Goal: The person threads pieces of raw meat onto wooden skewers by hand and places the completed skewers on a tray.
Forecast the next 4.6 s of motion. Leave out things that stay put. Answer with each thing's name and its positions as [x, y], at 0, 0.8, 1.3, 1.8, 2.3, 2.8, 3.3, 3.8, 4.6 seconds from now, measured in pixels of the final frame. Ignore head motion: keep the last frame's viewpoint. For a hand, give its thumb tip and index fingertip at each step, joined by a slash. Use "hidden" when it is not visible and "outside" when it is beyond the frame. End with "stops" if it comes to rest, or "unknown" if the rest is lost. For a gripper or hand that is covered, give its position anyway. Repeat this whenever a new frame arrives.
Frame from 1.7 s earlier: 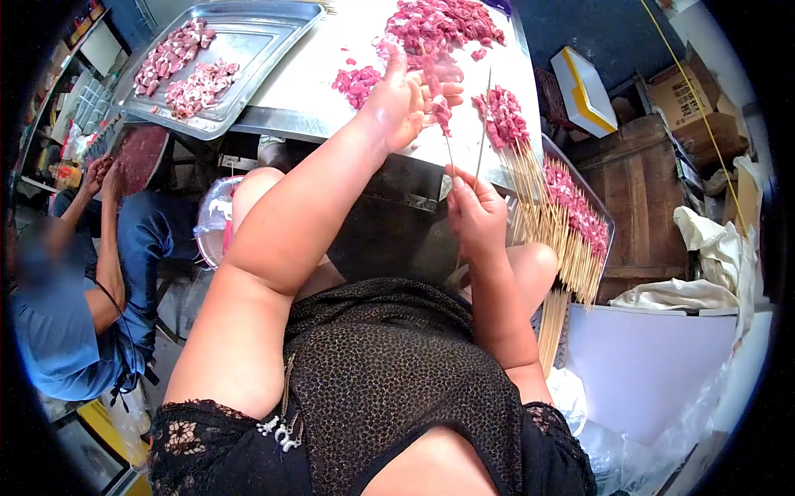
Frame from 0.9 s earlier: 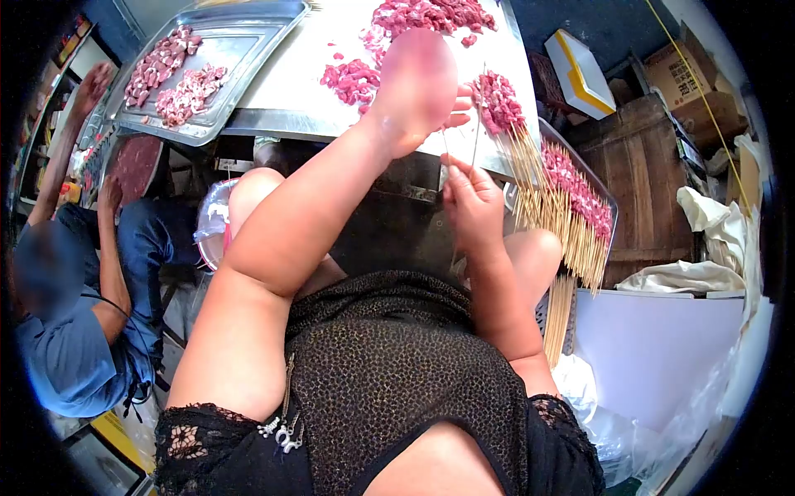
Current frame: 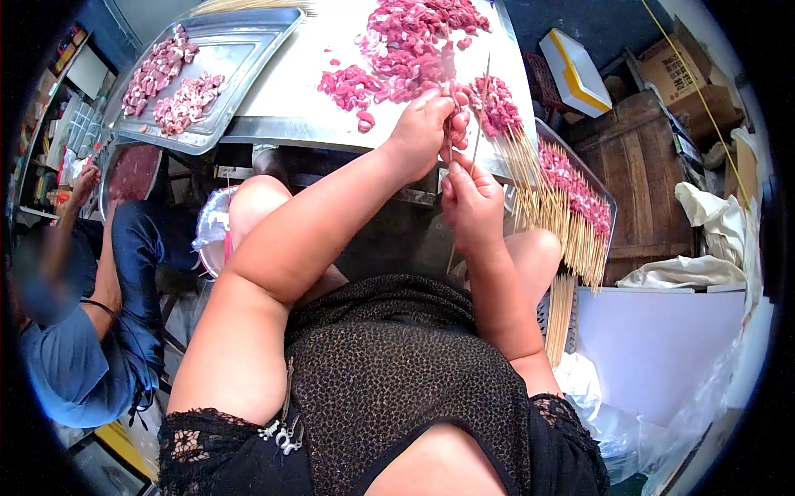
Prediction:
wooden skewer loaded with meat: [451, 118] [507, 123] hidden hidden hidden hidden hidden hidden hidden
single wooden skewer: [481, 114] [477, 116] [474, 116] [494, 121] [428, 107] [433, 112] [434, 111] [446, 117] [473, 198]
red strip of raw meat: hidden hidden [389, 84] [415, 57] [394, 53] [416, 68] [416, 66] [438, 98] [466, 131]
left hand: [451, 100]/[464, 102] [384, 64]/[382, 61] [389, 94]/[380, 99] [406, 53]/[420, 61] [398, 53]/[413, 57] [417, 66]/[430, 72] [415, 64]/[425, 66] [436, 87]/[446, 95] [471, 131]/[477, 135]
right hand: [453, 164]/[444, 153] [529, 163]/[530, 146] [475, 144]/[466, 139] [508, 153]/[499, 154] [459, 163]/[454, 145] [458, 160]/[454, 144] [460, 162]/[455, 145] [472, 160]/[466, 144] [570, 247]/[589, 205]

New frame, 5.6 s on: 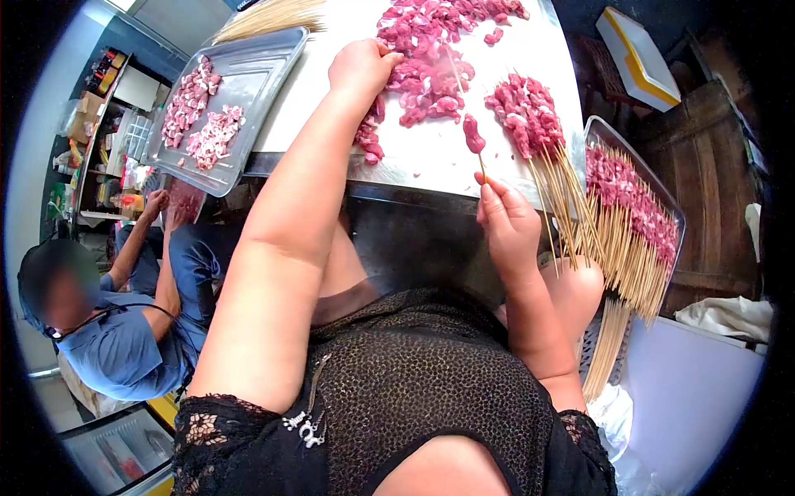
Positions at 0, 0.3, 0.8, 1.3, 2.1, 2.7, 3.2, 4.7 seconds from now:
single wooden skewer: [471, 124] [482, 135] [437, 127] [441, 140] [443, 142] [451, 141] [451, 140] [441, 141]
red strip of raw meat: [473, 133] [484, 146] [442, 135] [448, 150] [448, 150] [455, 149] [455, 148] [445, 151]
pale fatty meat piece: hidden [383, 64] [378, 69] [377, 62] [387, 68] [410, 72] [419, 82] [402, 76]
left hand: [401, 58]/[386, 56] [385, 72]/[379, 74] [367, 59]/[385, 63] [388, 67]/[390, 61] [406, 80]/[408, 74] [409, 63]/[434, 65] [407, 72]/[429, 75] [413, 82]/[417, 66]
right hand: [486, 191]/[478, 175] [496, 206]/[488, 191] [471, 194]/[465, 173] [477, 204]/[472, 185] [477, 202]/[473, 185] [479, 200]/[474, 183] [480, 199]/[475, 181] [468, 206]/[461, 187]

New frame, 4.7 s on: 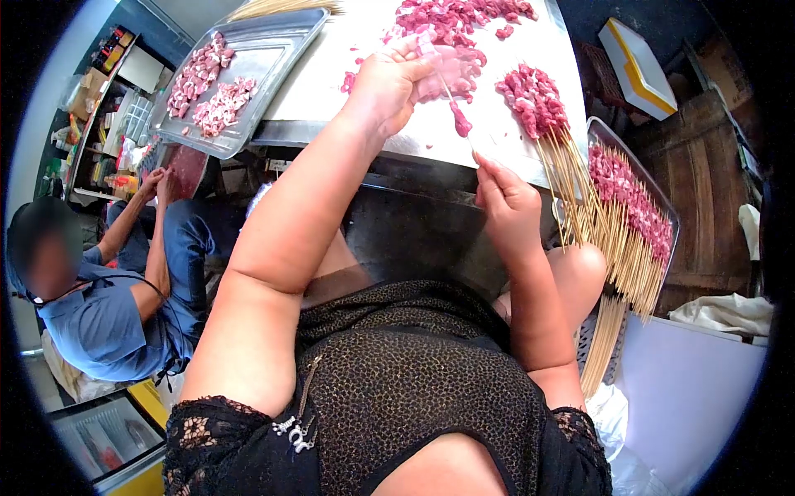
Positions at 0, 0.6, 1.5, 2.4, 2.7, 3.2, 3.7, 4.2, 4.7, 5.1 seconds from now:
single wooden skewer: [457, 112] [456, 111] [462, 100] [447, 103] [444, 103] [441, 106] [446, 104] [444, 111] [466, 114] [467, 113]
red strip of raw meat: [461, 122] [461, 118] [464, 105] [451, 109] [446, 110] [445, 113] [454, 119] [463, 124] [472, 130] [474, 130]
pale fatty meat piece: [426, 47] [429, 59] [431, 51] [424, 60] [426, 62] [427, 63] [442, 75] [452, 86] [462, 96] [464, 99]
left hand: [437, 53]/[440, 42] [420, 43]/[439, 44] [420, 35]/[443, 37] [409, 35]/[430, 37] [409, 37]/[431, 37] [410, 40]/[430, 39] [434, 57]/[449, 56] [435, 21]/[462, 57] [394, 77]/[394, 77] [401, 123]/[393, 119]
right hand: [481, 175]/[475, 156] [480, 169]/[476, 152] [484, 164]/[483, 144] [476, 164]/[473, 146] [468, 161]/[462, 146] [463, 165]/[453, 149] [467, 154]/[455, 139] [457, 175]/[447, 154] [487, 185]/[481, 169] [490, 185]/[488, 169]

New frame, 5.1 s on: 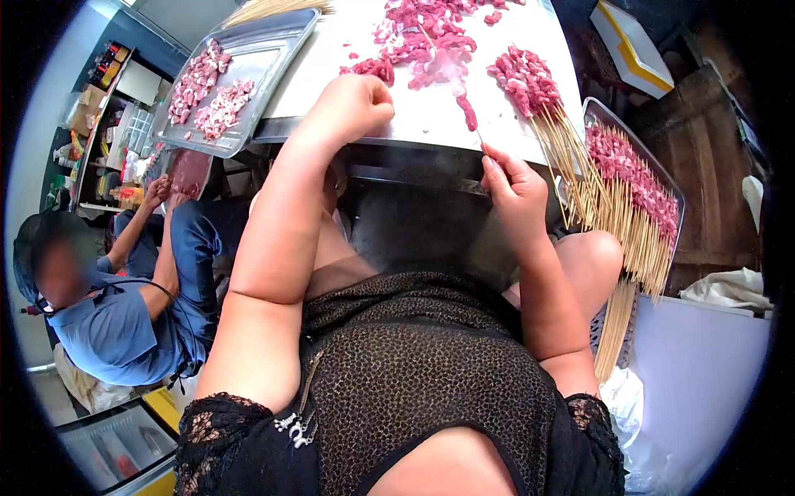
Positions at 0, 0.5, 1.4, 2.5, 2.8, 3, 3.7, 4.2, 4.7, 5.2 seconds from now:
single wooden skewer: [458, 95] [457, 95] [439, 104] [439, 95] [431, 100] [426, 105] [535, 111] hidden hidden hidden
bunch of meat skewers: [542, 114] [542, 114] [542, 114] [542, 114] [542, 114] [542, 114] [545, 115] [571, 110] [662, 235] hidden
red strip of raw meat: [467, 112] [466, 115] [454, 123] [448, 114] [441, 118] hidden hidden hidden hidden hidden
pale fatty meat piece: [455, 82] [454, 83] [433, 92] [435, 83] [423, 87] [417, 88] hidden hidden hidden hidden
small pink meat piece: hidden [388, 50] [392, 37] [421, 56] [408, 59] [405, 61] hidden hidden hidden hidden
left hand: [395, 110]/[388, 107] [394, 56]/[400, 47] [388, 38]/[409, 37] [425, 55]/[445, 61] [404, 43]/[432, 48] [402, 45]/[427, 47] [427, 45]/[442, 44] [472, 104]/[474, 80] [481, 111]/[485, 93] [484, 118]/[490, 97]
right hand: [487, 164]/[484, 149] [488, 166]/[487, 151] [483, 167]/[478, 153] [468, 163]/[459, 149] [464, 166]/[455, 152] unknown

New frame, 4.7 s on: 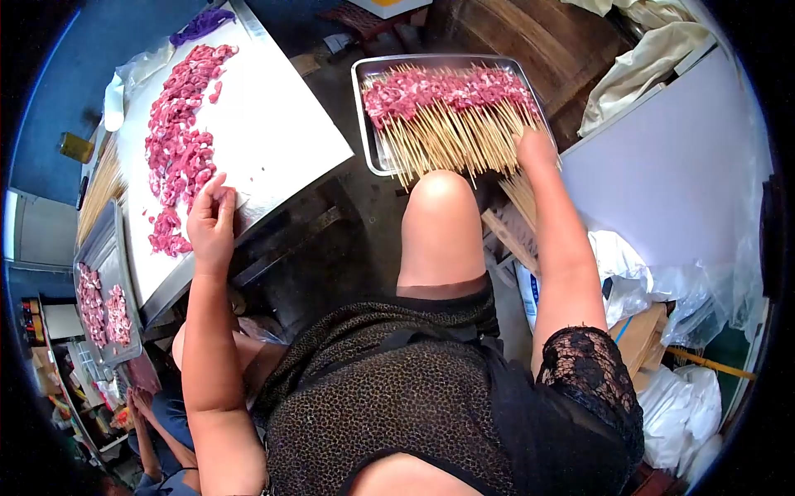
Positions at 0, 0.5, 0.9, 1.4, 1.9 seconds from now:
handful of bare wooden skewers: hidden hidden [547, 218] [558, 92] [221, 158]
raw meat chunk: hidden hidden hidden [164, 228] [142, 192]
left hand: [230, 195]/[224, 177] [233, 200]/[227, 179] [123, 207]/[125, 195] [182, 262]/[181, 249] [144, 194]/[150, 184]
right hand: [517, 137]/[526, 136] [554, 238]/[553, 239] [563, 242]/[563, 246] [554, 173]/[551, 154] [253, 213]/[265, 212]

